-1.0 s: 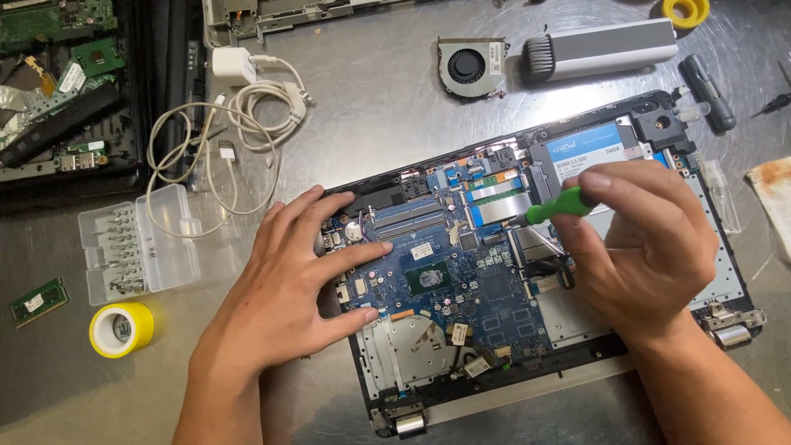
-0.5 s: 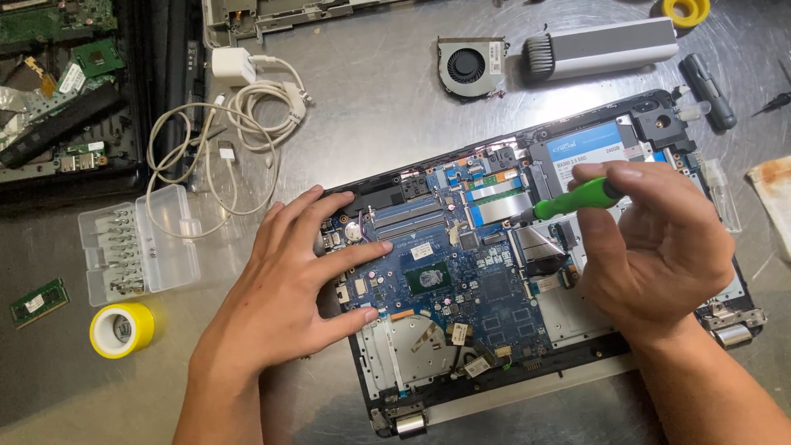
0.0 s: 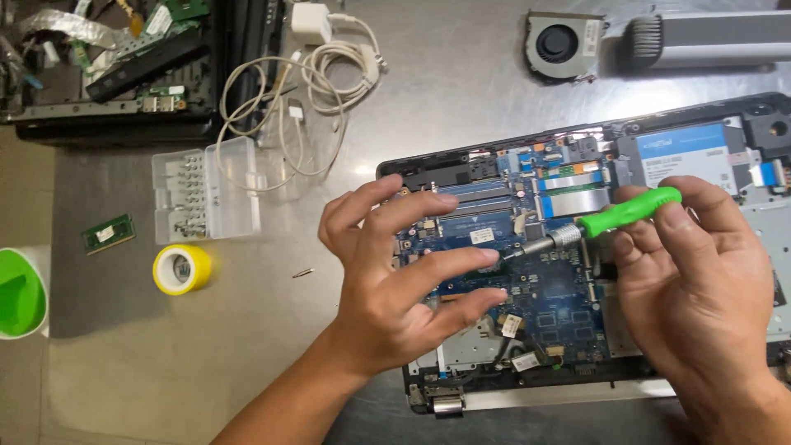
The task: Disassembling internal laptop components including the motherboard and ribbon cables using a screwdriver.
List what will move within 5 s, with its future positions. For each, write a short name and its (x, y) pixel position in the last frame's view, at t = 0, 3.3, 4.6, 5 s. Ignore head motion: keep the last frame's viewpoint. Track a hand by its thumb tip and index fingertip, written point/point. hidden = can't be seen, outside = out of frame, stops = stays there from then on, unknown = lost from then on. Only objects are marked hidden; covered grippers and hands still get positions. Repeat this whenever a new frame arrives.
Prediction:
green-handled screwdriver: (599, 222) outside (786, 233) outside
left hand: (504, 290)/(488, 257) (433, 297)/(428, 196) (491, 351)/(531, 235) (494, 306)/(528, 232)
right hand: (665, 210)/(676, 184) outside (744, 236)/(734, 190) (772, 206)/outside

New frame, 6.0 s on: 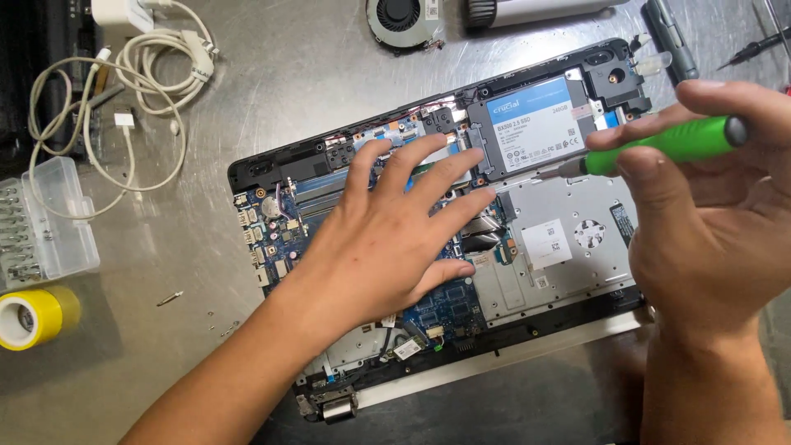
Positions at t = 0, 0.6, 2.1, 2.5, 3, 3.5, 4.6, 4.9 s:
green-handled screwdriver: (633, 153) (629, 155) (580, 327) (573, 333) (576, 326) (580, 319) hidden hidden
left hand: (467, 272)/(483, 188) (458, 267)/(464, 208) outside/(175, 328) (193, 391)/(201, 315) (251, 316)/(195, 221) (264, 291)/(181, 145) (270, 326)/(189, 184) (273, 331)/(188, 188)
right hand: (636, 131)/(689, 97) (617, 138)/(666, 97) (566, 269)/(528, 255) (566, 273)/(529, 250) (567, 269)/(538, 247) (578, 268)/(548, 247) (621, 259)/(592, 250) (592, 335)/(583, 289)

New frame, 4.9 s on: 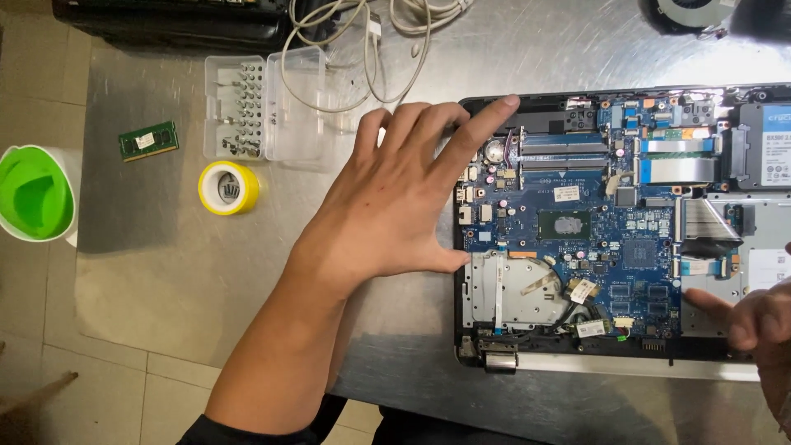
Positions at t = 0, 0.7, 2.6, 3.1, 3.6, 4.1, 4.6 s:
green-handled screwdriver: hidden hidden outside (608, 53) (548, 68) (623, 132) (610, 139)
left hand: (462, 270)/(503, 104) (464, 263)/(491, 126) (469, 266)/(473, 99) (500, 229)/(444, 73) (486, 188)/(444, 81) (477, 159)/(458, 104) (485, 179)/(462, 110)
right hand: (783, 379)/(775, 330) (790, 345)/(777, 330) (749, 177)/(770, 110) (590, 84)/(552, 69) (542, 103)/(508, 93) (598, 176)/(584, 120) (605, 169)/(594, 131)

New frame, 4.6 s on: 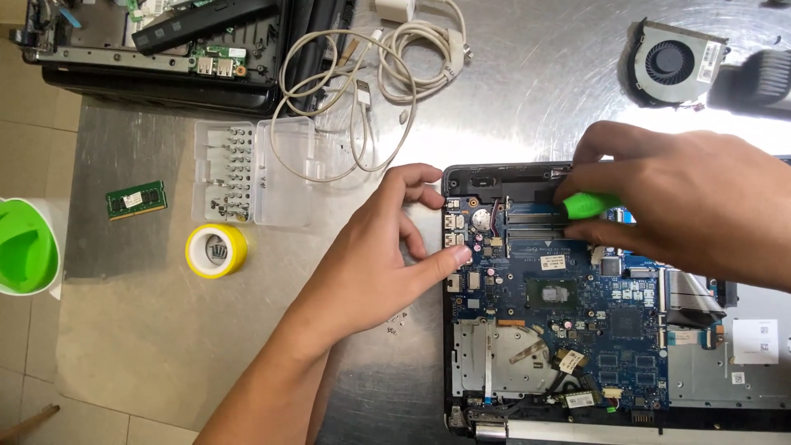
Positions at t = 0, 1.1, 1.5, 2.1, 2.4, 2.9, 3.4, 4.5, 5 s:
green-handled screwdriver: (587, 205) (623, 236) (599, 242) (588, 243) (583, 237) (587, 240) (590, 257) (580, 256) (571, 278)
left hand: (463, 255)/(441, 183) (475, 263)/(474, 232) (482, 285)/(485, 234) (488, 288)/(483, 234) (488, 285)/(484, 233) (485, 298)/(481, 232) (484, 298)/(482, 232) (488, 301)/(484, 229) (484, 297)/(485, 237)
right hand: (582, 235)/(571, 196) (587, 252)/(596, 224) (567, 255)/(574, 236) (559, 255)/(560, 235) (549, 251)/(553, 230) (551, 253)/(559, 233) (550, 270)/(565, 251) (543, 268)/(557, 251) (533, 281)/(552, 267)

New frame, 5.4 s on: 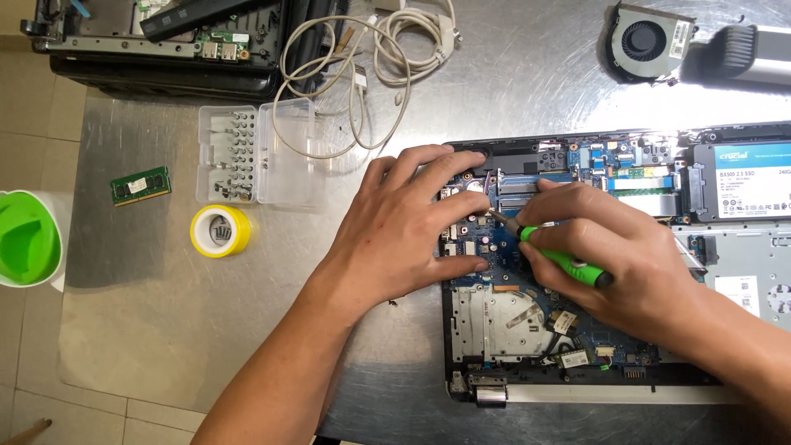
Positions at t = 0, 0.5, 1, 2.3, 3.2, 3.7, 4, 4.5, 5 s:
green-handled screwdriver: (554, 251) (577, 229) (576, 228) (569, 248) (564, 254) (566, 226) (565, 225) (553, 258) (576, 247)
right hand: (527, 253)/(534, 245) (541, 234)/(559, 226) (540, 233)/(557, 222) (539, 244)/(549, 237) (536, 253)/(544, 250) (528, 233)/(548, 218) (528, 233)/(542, 220) (524, 255)/(541, 248) (537, 247)/(550, 237)

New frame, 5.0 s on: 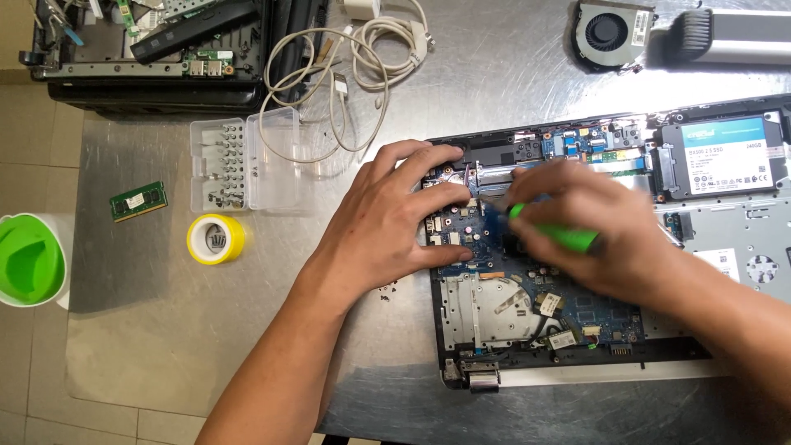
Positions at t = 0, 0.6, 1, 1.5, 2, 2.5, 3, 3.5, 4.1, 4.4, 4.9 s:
green-handled screwdriver: (550, 229) (550, 217) (546, 224) (545, 218) (536, 223) (554, 216) (554, 212) (552, 214) (568, 210) (549, 193) (547, 153)
left hand: (468, 261)/(466, 199) (470, 258)/(464, 200) (470, 260)/(467, 197) (470, 258)/(463, 190) (470, 261)/(465, 197) (470, 259)/(465, 199) (472, 259)/(466, 198) (471, 258)/(466, 197) (470, 257)/(469, 198) (470, 260)/(457, 187) (448, 209)/(446, 167)
right hand: (514, 232)/(525, 220) (517, 220)/(535, 215) (516, 226)/(527, 216) (510, 223)/(527, 212) (507, 230)/(521, 220) (520, 222)/(536, 212) (521, 219)/(537, 209) (519, 221)/(538, 210) (533, 216)/(553, 208) (520, 206)/(531, 187) (520, 163)/(532, 152)

